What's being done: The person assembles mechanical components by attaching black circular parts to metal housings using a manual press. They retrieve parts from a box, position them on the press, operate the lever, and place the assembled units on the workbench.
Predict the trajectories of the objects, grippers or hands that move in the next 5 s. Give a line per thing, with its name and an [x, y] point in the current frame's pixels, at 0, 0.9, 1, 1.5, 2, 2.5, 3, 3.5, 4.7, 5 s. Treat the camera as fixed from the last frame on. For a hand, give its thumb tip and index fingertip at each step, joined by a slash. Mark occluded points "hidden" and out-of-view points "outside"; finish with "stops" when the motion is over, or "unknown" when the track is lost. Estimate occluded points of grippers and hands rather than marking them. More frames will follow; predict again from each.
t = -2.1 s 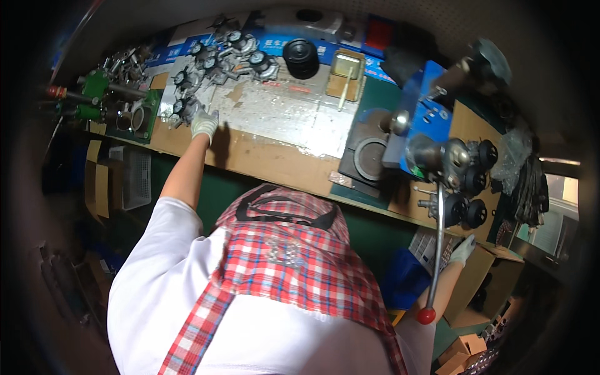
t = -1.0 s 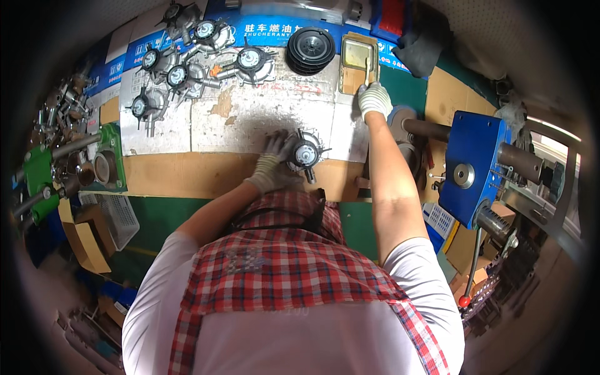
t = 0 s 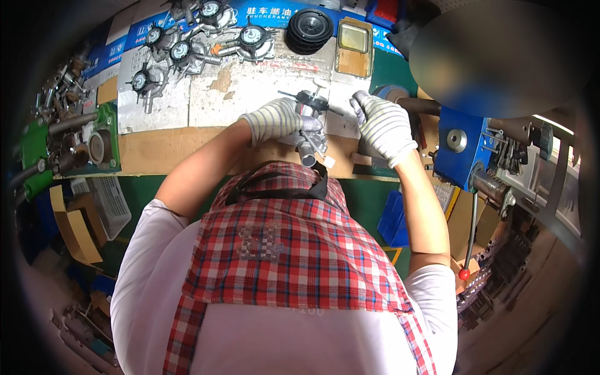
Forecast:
metal motor housing with black spoked top: [310, 125] [272, 110] [260, 112] [258, 101] [317, 144] [359, 168] [382, 144] [379, 141] [394, 151] [394, 152]
black round fan wheel: [310, 27] [310, 27] [310, 27] [305, 29] [346, 131] [379, 147] [390, 126] [390, 124] [408, 132] [406, 133]
thin pale applicator stick: [339, 96] [356, 50] [355, 51] [354, 54] stops
steel press lever with red knob: [472, 234] [472, 234] [472, 234] [472, 234] [472, 234] [472, 234] [472, 234] [472, 234] [440, 181] [431, 170]
left hand: [321, 126]/[313, 127] [280, 125]/[285, 109] [264, 109]/[273, 111] [267, 106]/[249, 105] [325, 128]/[323, 99] [360, 173]/[349, 159] [394, 144]/[397, 119] [385, 151]/[396, 103] [408, 148]/[413, 114] [404, 151]/[406, 113]
right hand: [355, 103]/[359, 102] [358, 54]/[365, 61] [352, 59]/[363, 61] [313, 27]/[306, 13] [377, 116]/[368, 100] [403, 136]/[386, 134] [393, 133]/[416, 117] [389, 122]/[408, 109] [427, 193]/[427, 192] [420, 178]/[420, 177]

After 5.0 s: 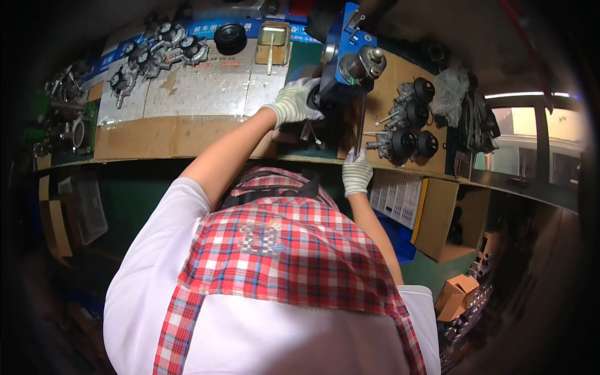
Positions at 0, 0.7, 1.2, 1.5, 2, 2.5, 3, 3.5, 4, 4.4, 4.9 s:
metal motor housing with black spoked top: [310, 120] [311, 120] [278, 121] [247, 116] [216, 71] [217, 75] [221, 67] [219, 68] [238, 68] [233, 73] [233, 88]
black round fan wheel: [319, 98] [320, 99] [287, 101] [256, 96] [241, 121] [241, 124] [251, 109] [249, 110] [252, 124] [249, 126] [250, 137]
steel press lever with red knob: [360, 134] [364, 136] [398, 152] stops
left hand: [319, 115]/[315, 80] [316, 93]/[305, 88] [284, 93]/[273, 92] [246, 100]/[231, 77] [206, 83]/[219, 75] [225, 87]/[235, 71] [232, 74]/[235, 67] [233, 71]/[235, 65] [216, 97]/[212, 73] [211, 91]/[211, 83] [237, 92]/[244, 84]
right hand: [352, 147]/[355, 151] [353, 166]/[360, 158] [341, 142]/[328, 142] [253, 97]/[260, 92] [230, 119]/[234, 86] [237, 116]/[219, 99] [223, 122]/[262, 66] [246, 97]/[275, 73] [255, 77]/[229, 80] [249, 82]/[223, 86] [274, 85]/[237, 100]

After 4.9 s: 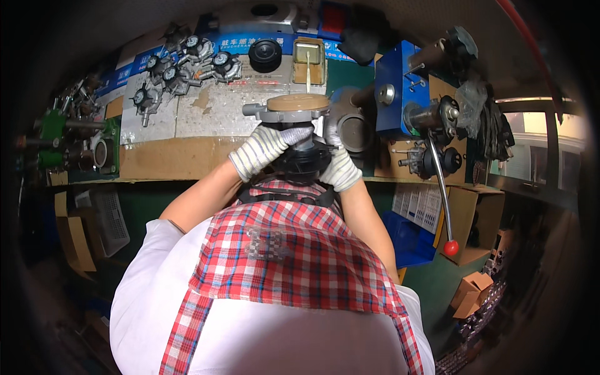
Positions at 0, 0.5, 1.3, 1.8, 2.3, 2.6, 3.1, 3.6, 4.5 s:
metal motor housing with black spoked top: [295, 120] [298, 117] [286, 105] [278, 109] [317, 133] [373, 176] [405, 123] hidden hidden
metal motor housing with black spoked top: [225, 66] [225, 66] [225, 66] [225, 66] [225, 66] [225, 66] [225, 66] [229, 67] [256, 148]
black round fan wheel: [302, 162] [303, 160] [293, 148] [285, 152] [325, 159] [389, 180] [418, 117] hidden hidden
left hand: [310, 132]/[307, 118] [312, 130]/[311, 112] [299, 121]/[299, 105] [294, 124]/[292, 107] [310, 120]/[325, 142] [328, 142]/[328, 159] [230, 131]/[231, 133] [236, 68]/[226, 54] [251, 163]/[249, 128]
right hand: [335, 119]/[292, 129] [332, 162]/[332, 124] [325, 142]/[319, 121] [314, 149]/[313, 124] [327, 163]/[343, 138] [391, 177]/[398, 174] [420, 118]/[425, 122] [364, 186]/[361, 186] [313, 73]/[322, 78]

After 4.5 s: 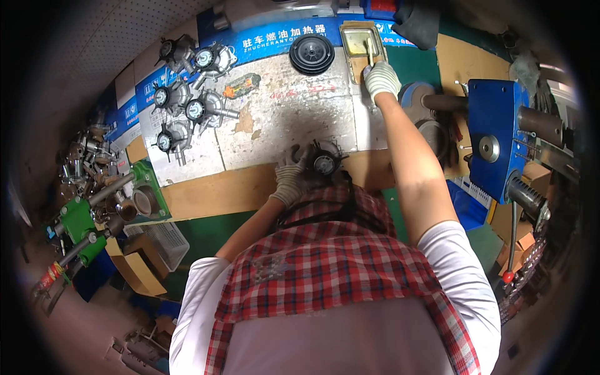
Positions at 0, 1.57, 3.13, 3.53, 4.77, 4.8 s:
metal motor housing with black spoked top: [322, 164] [298, 155] [379, 172] [420, 155] [432, 157] [432, 157]
black round fan wheel: [311, 53] [311, 53] [401, 163] [431, 130] [444, 134] [444, 134]
steel press lever with red knob: [513, 239] [513, 239] [513, 239] [513, 239] [508, 226] [505, 218]
left hand: [320, 181]/[309, 144] [307, 154]/[305, 150] [391, 165]/[384, 141] [426, 165]/[413, 148] [443, 148]/[439, 113] [443, 148]/[438, 113]
right hand: [368, 63]/[378, 67] [373, 64]/[380, 67] [422, 145]/[411, 133] [433, 146]/[444, 117] [496, 240]/[498, 222] [491, 236]/[496, 219]

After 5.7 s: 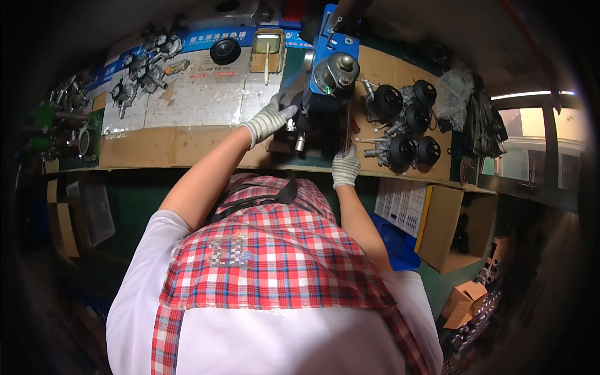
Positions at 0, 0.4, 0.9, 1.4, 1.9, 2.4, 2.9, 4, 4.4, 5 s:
metal motor housing with black spoked top: [303, 124] [305, 122] [260, 137] [202, 95] [192, 94] [254, 110] [394, 204] hidden hidden hidden
metal motor housing with black spoked top: [148, 77] [148, 77] [148, 77] [148, 77] [148, 77] [148, 77] [148, 77] [148, 76] [168, 91] [215, 125]
black round fan wheel: [307, 105] [317, 105] [268, 121] [205, 139] [195, 137] [256, 142] [406, 197] hidden hidden hidden
thin pale applicator stick: [267, 64] [267, 64] [267, 64] [267, 64] [267, 64] [267, 64] [267, 64] [267, 64] [267, 64] [270, 50]
steel press lever with red knob: [348, 134] [358, 149] [383, 166] stops
left hand: [299, 108]/[284, 93] [306, 96]/[301, 98] [266, 117]/[256, 110] [183, 110]/[206, 105] [179, 108]/[201, 94] [231, 100]/[254, 122] [185, 117]/[195, 122] [152, 74]/[134, 72] [175, 92]/[167, 88] [226, 145]/[223, 111]
right hand: [341, 149]/[350, 140] [346, 183]/[356, 169] [290, 134]/[293, 134] [208, 151]/[220, 115] [212, 140]/[206, 115] [261, 143]/[285, 125] [416, 191]/[421, 202] [398, 233]/[403, 229] [272, 173]/[275, 168] [270, 60]/[279, 61]

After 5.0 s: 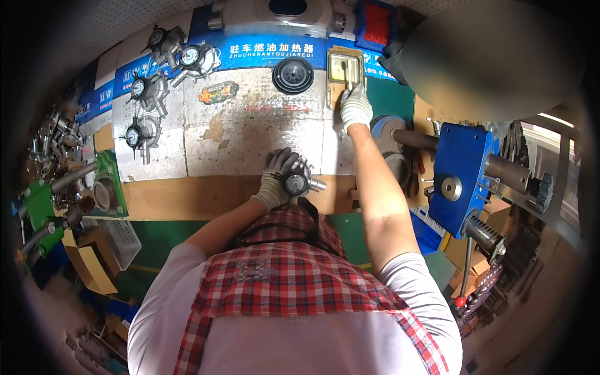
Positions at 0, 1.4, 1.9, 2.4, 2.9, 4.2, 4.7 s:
metal motor housing with black spoked top: [297, 181] [295, 189] [296, 175] [257, 180] [228, 170] [389, 189] [389, 185]
black round fan wheel: [293, 75] [293, 75] [293, 75] [293, 75] [293, 73] [392, 161] [390, 160]
thin pale applicator stick: [349, 80] [331, 161] [325, 141] [349, 86] [348, 98] stops
left hand: [302, 192]/[298, 156] [310, 178]/[301, 168] [307, 173]/[291, 167] [259, 180]/[264, 166] [237, 169]/[235, 156] [386, 180]/[388, 160] [376, 185]/[384, 142]
right hand: [347, 91]/[354, 91] [359, 166]/[335, 147] [343, 150]/[331, 148] [352, 94]/[360, 97] [292, 82]/[288, 71] [395, 165]/[409, 149] [396, 156]/[410, 140]

